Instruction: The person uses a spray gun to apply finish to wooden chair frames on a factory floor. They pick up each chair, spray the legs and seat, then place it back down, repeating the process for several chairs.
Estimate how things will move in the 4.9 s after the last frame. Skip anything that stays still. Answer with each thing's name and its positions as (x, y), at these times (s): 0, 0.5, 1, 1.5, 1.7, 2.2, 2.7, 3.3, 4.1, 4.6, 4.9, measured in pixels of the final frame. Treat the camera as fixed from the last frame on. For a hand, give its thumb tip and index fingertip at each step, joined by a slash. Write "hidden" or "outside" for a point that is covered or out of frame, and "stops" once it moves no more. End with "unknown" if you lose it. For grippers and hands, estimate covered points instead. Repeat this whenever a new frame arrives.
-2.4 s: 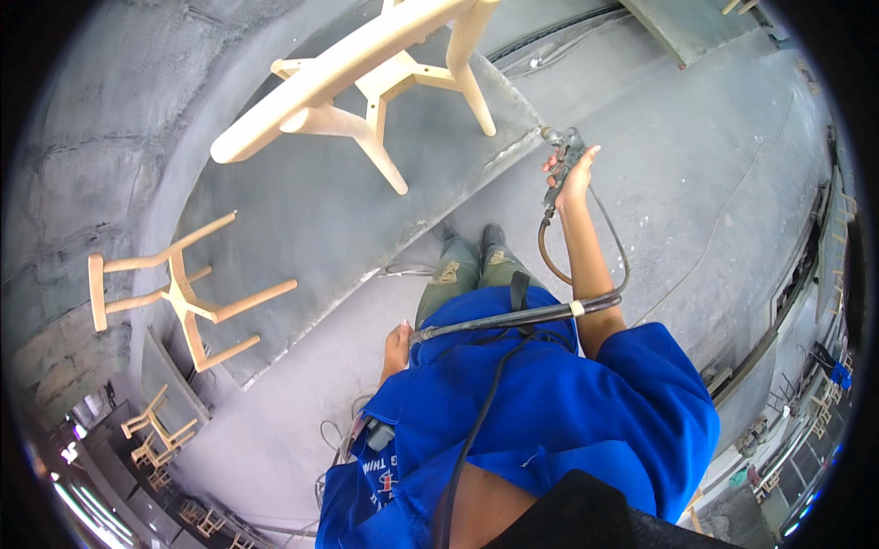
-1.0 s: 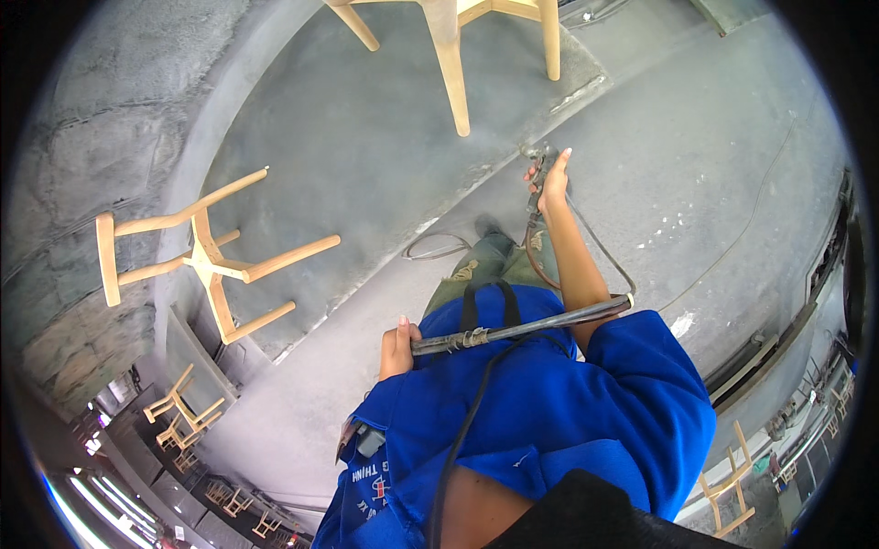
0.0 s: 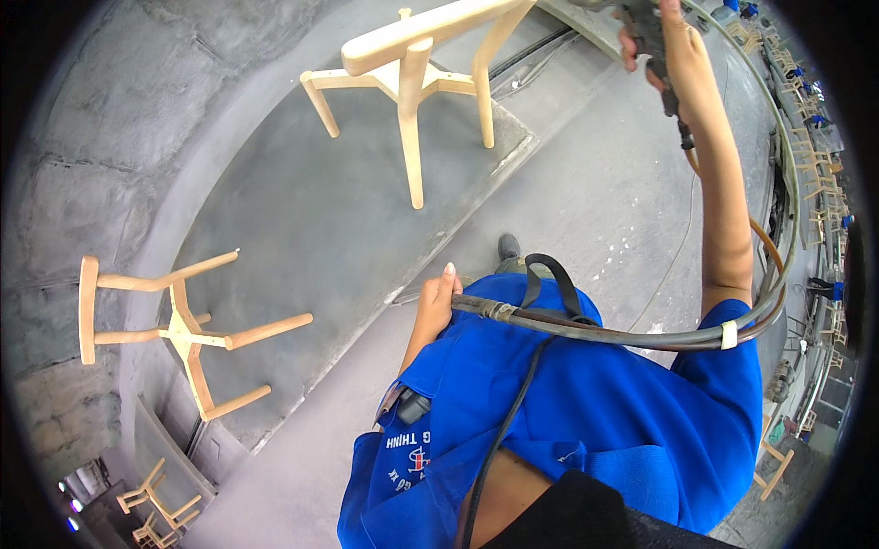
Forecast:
metal spray gun: (648, 34) (677, 107) (616, 188) (669, 97) (654, 38) (596, 67) (563, 127) (607, 83) (558, 116) (514, 207) (502, 209)
spray gun hoses: (659, 340) (642, 321) (640, 283) (679, 232) (695, 195) (626, 237) (621, 219) (629, 249) (630, 278) (593, 293) (580, 280)
wooden chair frame: (409, 80) (417, 76) (456, 105) (419, 105) (399, 87) stops
left hand: (448, 266)/(456, 298) (363, 82)/(331, 64) (572, 226)/(571, 194) (556, 40)/(527, 10) (507, 81)/(481, 65) (478, 308)/(483, 321) (511, 335)/(518, 351) (469, 285)/(485, 314) (450, 303)/(464, 331) (447, 327)/(463, 354) (455, 333)/(470, 356)
right hand: outside/(632, 27) (711, 105)/(657, 96) (637, 174)/(605, 194) (696, 107)/(653, 101) (682, 70)/(648, 49) (627, 62)/(583, 65) (576, 113)/(559, 129) (639, 89)/(595, 76) (572, 118)/(553, 127) (530, 185)/(506, 210) (513, 190)/(497, 213)

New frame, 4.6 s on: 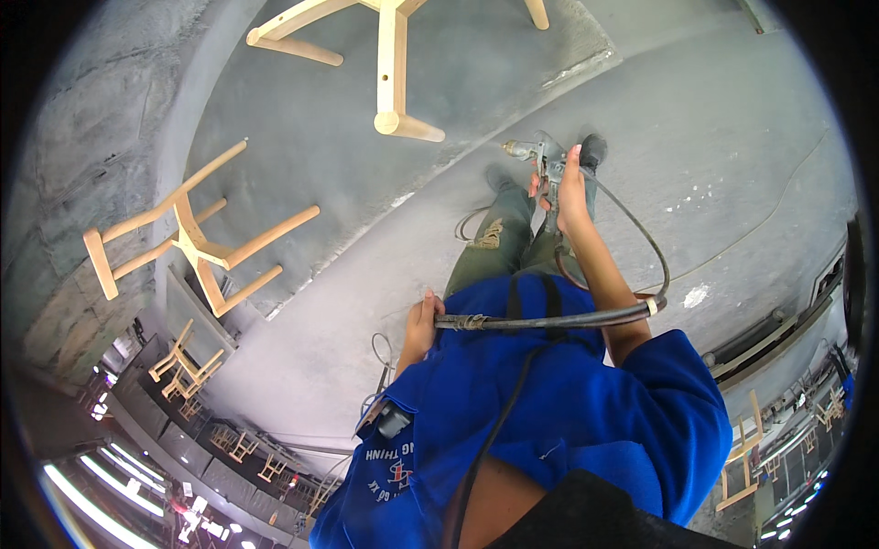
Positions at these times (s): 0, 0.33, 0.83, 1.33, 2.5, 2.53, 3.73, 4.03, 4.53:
metal spray gun: (548, 165) (542, 144) (430, 67) (507, 96) (740, 132) (743, 126) (565, 104) (591, 93) (587, 51)
spray gun hoses: (597, 318) (597, 283) (529, 201) (589, 234) (737, 281) (743, 280) (609, 260) (615, 343) (637, 312)
wooden chair frame: (391, 21) (391, 21) (391, 21) (391, 21) outside outside (388, 7) stops
left hand: (428, 289)/(442, 316) (438, 293)/(451, 315) (429, 301)/(448, 320) (351, 165)/(378, 162) (479, 21)/(480, 38) (474, 8)/(478, 26) (452, 298)/(464, 311) (454, 290)/(468, 306) (461, 301)/(475, 310)
right hand: (579, 144)/(537, 164) (562, 124)/(535, 145) (462, 45)/(418, 64) (530, 76)/(499, 94) (743, 132)/(723, 132) (750, 126)/(729, 125) (566, 113)/(581, 110) (591, 112)/(610, 100) (571, 64)/(580, 74)

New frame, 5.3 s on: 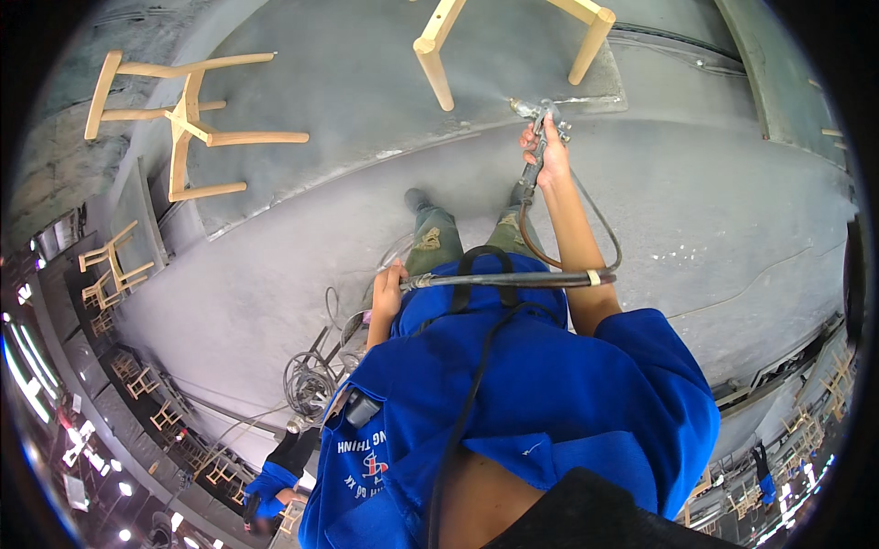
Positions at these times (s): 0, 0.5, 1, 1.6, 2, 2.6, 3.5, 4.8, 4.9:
metal spray gun: (543, 126) (453, 141) (391, 95) outside (358, 17) outside outside outside outside
spray gun hoses: (563, 279) (472, 260) (379, 304) (371, 236) (401, 164) (400, 205) (661, 120) (649, 76) (667, 122)
left hand: (393, 259)/(403, 278) (314, 257)/(327, 276) (310, 221)/(321, 240) (305, 217)/(321, 235) (316, 253)/(339, 265) (308, 199)/(325, 218) (401, 104)/(411, 137) (443, 106)/(457, 144) (443, 102)/(454, 140)
right hand: (550, 115)/(533, 127) (439, 140)/(450, 148) (376, 109)/(405, 105) (353, 5)/outside (352, 26)/(371, 15) outside outside outside outside

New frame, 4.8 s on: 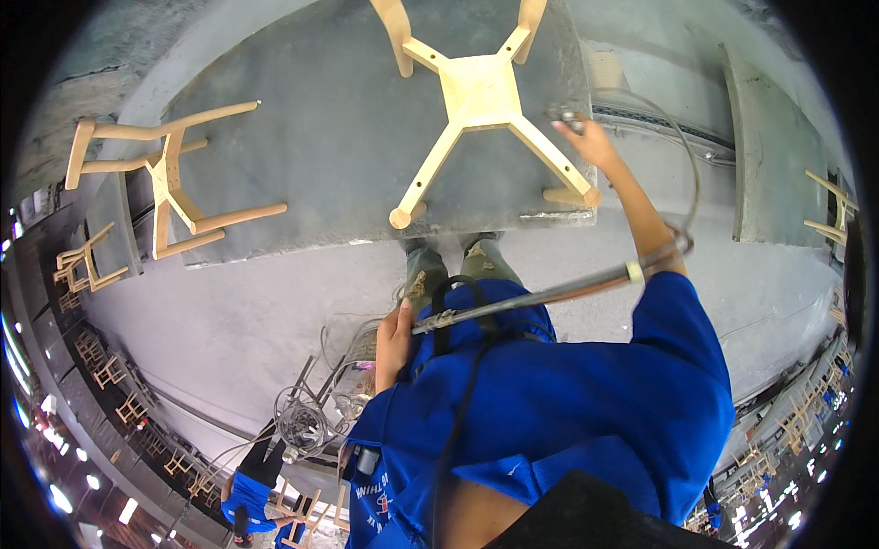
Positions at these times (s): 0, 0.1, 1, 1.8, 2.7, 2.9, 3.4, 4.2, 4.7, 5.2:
metal spray gun: (569, 121) (628, 155) (501, 170) (490, 218) (88, 158) (84, 91) hidden (684, 239) (639, 361) (667, 351)
spray gun hoses: (597, 281) (586, 345) (498, 294) (499, 355) (372, 394) (397, 406) (533, 405) (618, 371) (572, 389) (613, 374)
left hand: (405, 301)/(413, 325) (405, 293)/(411, 317) (373, 301)/(379, 325) (345, 288)/(358, 309) (339, 269)/(361, 289) (344, 274)/(367, 294) (390, 274)/(408, 292) (484, 285)/(483, 305) (562, 269)/(545, 280) (598, 267)/(578, 271)
right hand: (560, 122)/(567, 124) (626, 149)/(617, 155) (533, 176)/(496, 166) (470, 212)/(480, 198) (99, 185)/(95, 135) (70, 113)/(112, 70) unknown

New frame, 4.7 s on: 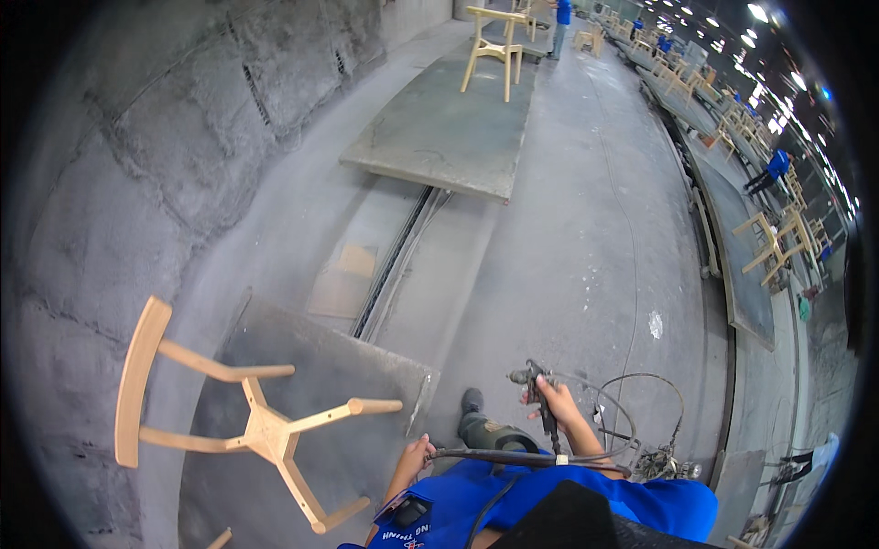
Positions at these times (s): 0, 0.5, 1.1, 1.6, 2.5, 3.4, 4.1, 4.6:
metal spray gun: (538, 384) (553, 338) (595, 251) (612, 186) (632, 135) (611, 100) (595, 73) (581, 59)
spray gun hoses: (543, 460) (567, 398) (600, 313) (608, 215) (642, 154) (605, 105) (600, 80) (589, 66)
wooden chair frame: (493, 49) (493, 49) (493, 49) (493, 49) (493, 49) (493, 49) (505, 47) (516, 41)
left hand: (426, 437)/(433, 453) (453, 395)/(455, 411) (479, 307)/(480, 328) (501, 234)/(495, 254) (568, 135)/(570, 148) (538, 56)/(532, 47) (530, 28)/(522, 19) (550, 25)/(547, 18)
right hand: (539, 379)/(527, 386) (552, 347)/(551, 350) (595, 246)/(589, 256) (612, 183)/(606, 190) (635, 131)/(628, 136) (619, 96)/(608, 102) (600, 70)/(591, 74) (580, 59)/(578, 61)

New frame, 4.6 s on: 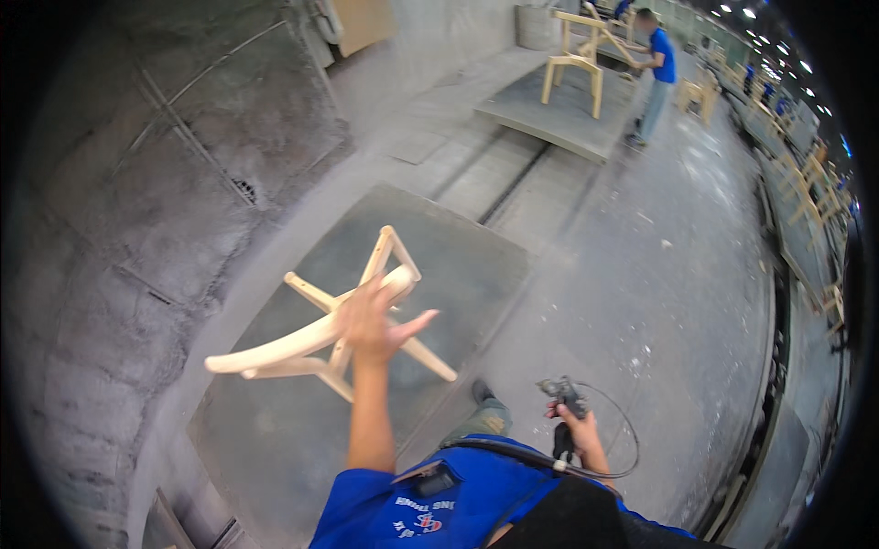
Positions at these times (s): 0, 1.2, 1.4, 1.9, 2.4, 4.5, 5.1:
metal spray gun: (567, 398) (482, 208) (457, 207) (508, 283) (381, 313) (354, 315) (329, 267)
spray gun hoses: (552, 463) (522, 309) (502, 303) (519, 362) (427, 400) (377, 403) (372, 403)
wooden chair frame: (350, 316) (378, 276) (361, 269) (330, 287) (296, 275) (289, 279) (314, 278)
left hand: (424, 305)/(390, 283) (286, 244)/(268, 207) (263, 205)/(243, 168) (336, 302)/(289, 305) (352, 358)/(345, 364) (318, 361)/(314, 367) (348, 379)/(341, 386)
right hand: (559, 406)/(556, 399) (499, 191)/(472, 214) (472, 188)/(451, 212) (511, 265)/(501, 288) (390, 295)/(379, 319) (360, 309)/(357, 318) (331, 270)/(334, 269)

